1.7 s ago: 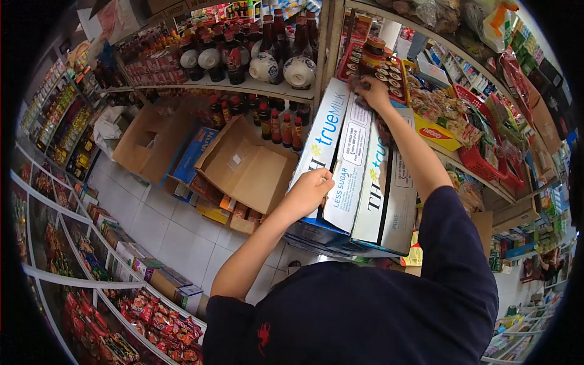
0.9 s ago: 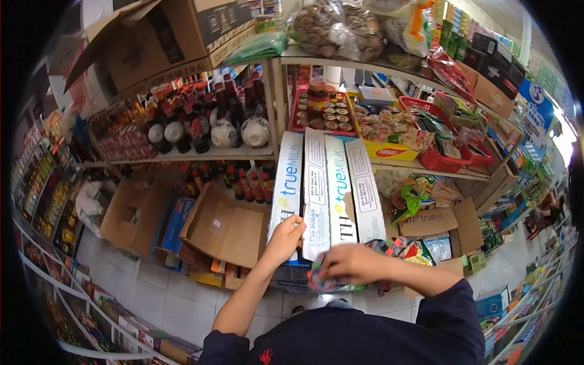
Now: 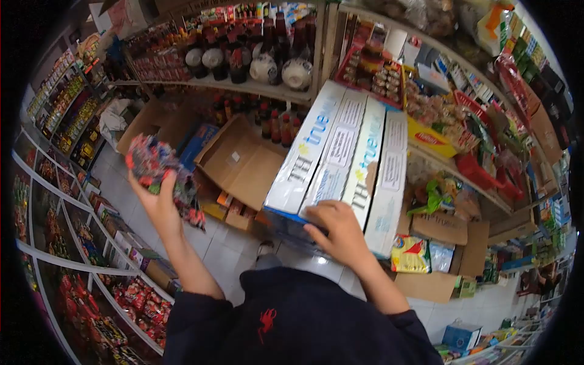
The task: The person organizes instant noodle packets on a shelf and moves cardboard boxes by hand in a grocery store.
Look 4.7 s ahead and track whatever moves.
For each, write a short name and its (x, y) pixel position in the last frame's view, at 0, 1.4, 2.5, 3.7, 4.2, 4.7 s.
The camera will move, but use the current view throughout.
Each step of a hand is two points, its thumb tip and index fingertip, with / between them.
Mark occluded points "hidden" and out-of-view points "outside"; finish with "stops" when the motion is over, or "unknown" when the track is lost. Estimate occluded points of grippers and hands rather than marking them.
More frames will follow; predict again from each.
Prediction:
multicolored woven cloth: (161, 170) (302, 145) (262, 196) (304, 106) (283, 191) (256, 233)
left hand: (172, 173)/(145, 157) (303, 149)/(313, 139) (258, 205)/(270, 190) (318, 101)/(318, 94) (286, 194)/(286, 182) (240, 226)/(244, 221)
right hand: (310, 228)/(311, 211) (286, 210)/(308, 191) (286, 211)/(305, 197) (294, 190)/(304, 190) (296, 194)/(300, 190) (246, 231)/(262, 229)

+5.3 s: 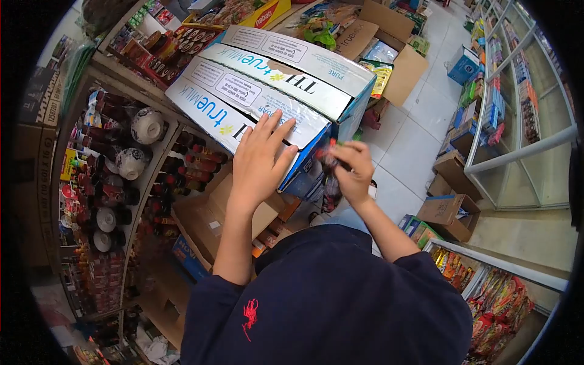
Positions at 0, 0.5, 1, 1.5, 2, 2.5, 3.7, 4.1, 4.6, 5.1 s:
multicolored woven cloth: (328, 169) (325, 176) (301, 186) (362, 146) (355, 121) (357, 133) (340, 51) (279, 36) (242, 35) (278, 73)
right hand: (338, 165)/(333, 152) (328, 174)/(330, 164) (310, 196)/(308, 188) (361, 146)/(369, 136) (353, 129)/(361, 114) (354, 138)/(357, 125) (335, 57)/(322, 45) (257, 37)/(246, 32) (234, 26)/(231, 24) (259, 62)/(252, 58)

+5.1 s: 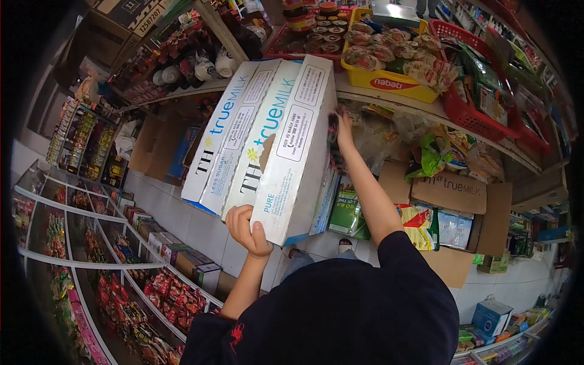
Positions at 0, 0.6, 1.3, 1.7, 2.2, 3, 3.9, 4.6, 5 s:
multicolored woven cloth: (335, 139) (333, 164) (325, 180) (325, 197) (319, 216) (294, 229) (309, 240) (211, 289) (174, 302)
left hand: (260, 222)/(257, 215) (259, 222)/(256, 213) (257, 221)/(254, 212) (258, 221)/(255, 213) (258, 221)/(254, 214) (257, 220)/(253, 214) (257, 211)/(252, 218) (215, 288)/(212, 271) (189, 310)/(191, 310)
right hand: (332, 114)/(338, 104) (333, 140)/(338, 132) (324, 155)/(331, 140) (325, 177)/(330, 169) (318, 191)/(328, 186) (292, 238)/(297, 227) (316, 241)/(308, 241) (203, 299)/(191, 283) (169, 297)/(161, 289)

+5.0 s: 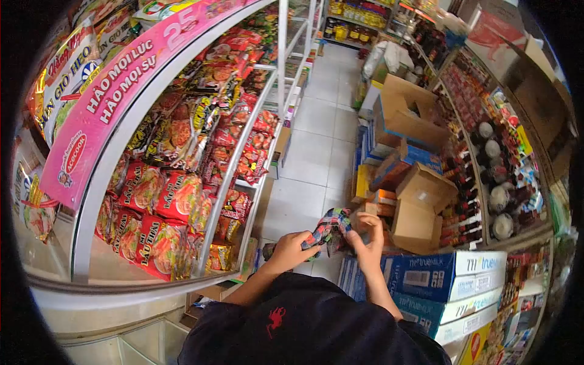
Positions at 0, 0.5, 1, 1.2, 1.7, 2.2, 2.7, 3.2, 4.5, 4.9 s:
multicolored woven cloth: (330, 230) (324, 174) (377, 116) (377, 112) (370, 80) (412, 117) (410, 118) (406, 113) (403, 122) (401, 128)
left hand: (320, 249)/(312, 244) (319, 184)/(319, 178) (374, 116)/(370, 113) (375, 107)/(372, 105) (368, 71)/(369, 71) (380, 71)/(384, 68) (406, 102)/(415, 101) (401, 113)/(417, 118) (410, 113)/(416, 111) (407, 116)/(414, 119)
right hand: (349, 234)/(360, 221) (326, 187)/(330, 162) (382, 125)/(383, 117) (381, 118)/(382, 112) (372, 83)/(376, 85) (416, 115)/(418, 123) (414, 118)/(415, 121) (406, 111)/(409, 116) (408, 124)/(408, 127) (405, 130)/(404, 133)

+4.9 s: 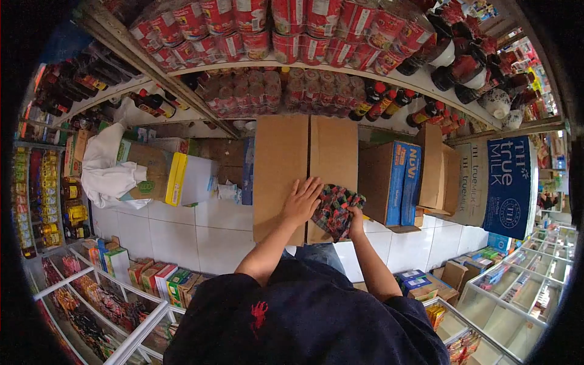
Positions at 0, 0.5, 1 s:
multicolored woven cloth: (337, 209) (374, 161) (355, 178)
right hand: (348, 207)/(344, 202) (374, 164)/(377, 156) (334, 193)/(336, 175)

